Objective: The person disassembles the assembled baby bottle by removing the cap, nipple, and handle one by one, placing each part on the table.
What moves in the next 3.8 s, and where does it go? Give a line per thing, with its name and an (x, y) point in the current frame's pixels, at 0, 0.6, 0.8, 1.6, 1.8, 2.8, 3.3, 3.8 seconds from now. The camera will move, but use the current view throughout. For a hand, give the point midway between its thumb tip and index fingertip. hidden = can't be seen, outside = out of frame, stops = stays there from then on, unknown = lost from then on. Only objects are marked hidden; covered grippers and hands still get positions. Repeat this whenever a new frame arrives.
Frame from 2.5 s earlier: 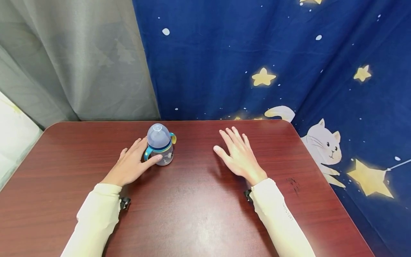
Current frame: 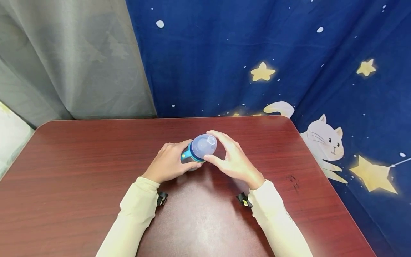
clear baby bottle body: (192, 158) (190, 156) (188, 156) (184, 156) (185, 156) (185, 156) (186, 157) (193, 161)
translucent dome cap: (205, 144) (209, 138) (216, 132) (222, 143) (222, 147) (223, 154) stops
blue nipple collar with straw: (198, 148) (198, 147) (198, 144) (191, 140) (192, 140) (192, 139) (193, 139) (203, 146)
turquoise handle ring: (192, 153) (190, 152) (189, 151) (184, 150) (185, 150) (185, 150) (186, 150) (194, 155)
left hand: (195, 156) (193, 154) (191, 152) (184, 148) (186, 149) (185, 149) (186, 148) (196, 156)
right hand: (201, 145) (207, 138) (215, 132) (219, 143) (219, 146) (221, 152) (219, 141) (205, 143)

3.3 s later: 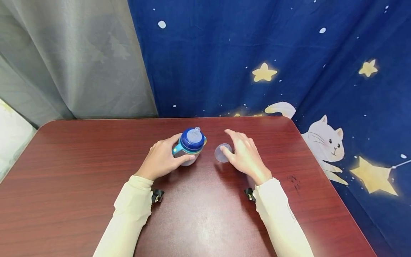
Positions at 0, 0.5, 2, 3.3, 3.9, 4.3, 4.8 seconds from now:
clear baby bottle body: (187, 154) (193, 159) (190, 155) (194, 160) (194, 159) (191, 154) (192, 156)
blue nipple collar with straw: (194, 138) (204, 144) (205, 145) (208, 147) (208, 145) (207, 143) (210, 145)
turquoise handle ring: (187, 148) (194, 153) stops
left hand: (187, 146) (196, 154) (195, 154) (199, 157) (199, 155) (195, 152) (198, 153)
right hand: (219, 140) (205, 141) (204, 146) (202, 147) (204, 142) (203, 145) (203, 145)

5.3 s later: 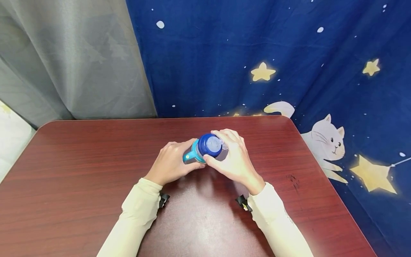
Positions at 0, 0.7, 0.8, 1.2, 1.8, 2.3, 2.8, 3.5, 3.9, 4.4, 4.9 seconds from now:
clear baby bottle body: (192, 156) (196, 155) (196, 156) (194, 154) (186, 150) (184, 149) (184, 149) (184, 148) (184, 148) (187, 151) (191, 153)
blue nipple collar with straw: (211, 145) (228, 133) (233, 131) (238, 133) (215, 158) (208, 164) stops
turquoise handle ring: (197, 152) (202, 153) (203, 153) (200, 151) (191, 143) (189, 141) (188, 141) (188, 141) (188, 140) (190, 143) (194, 147)
left hand: (198, 154) (199, 156) (200, 157) (197, 155) (188, 147) (185, 144) (185, 144) (185, 144) (184, 144) (186, 145) (191, 149)
right hand: (203, 145) (222, 132) (226, 130) (230, 133) (207, 160) (201, 167) (199, 166) (202, 164) (201, 159) (209, 141) (200, 144)

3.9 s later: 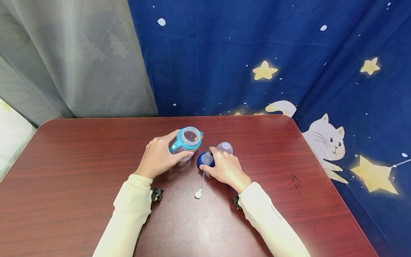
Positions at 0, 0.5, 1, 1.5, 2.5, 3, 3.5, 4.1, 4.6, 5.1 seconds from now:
clear baby bottle body: (184, 146) (187, 150) (191, 152) (193, 153) (191, 152) stops
turquoise handle ring: (189, 139) (190, 142) (194, 146) (196, 147) (198, 141) (209, 130) (213, 119) (204, 127) (202, 132) (201, 131)
left hand: (185, 142) (187, 144) (191, 148) (193, 149) (192, 149) (190, 150) stops
right hand: (201, 158) (209, 140) (200, 143) (198, 146) (201, 143) (211, 132) (213, 121) (204, 127) (202, 134) (201, 133)

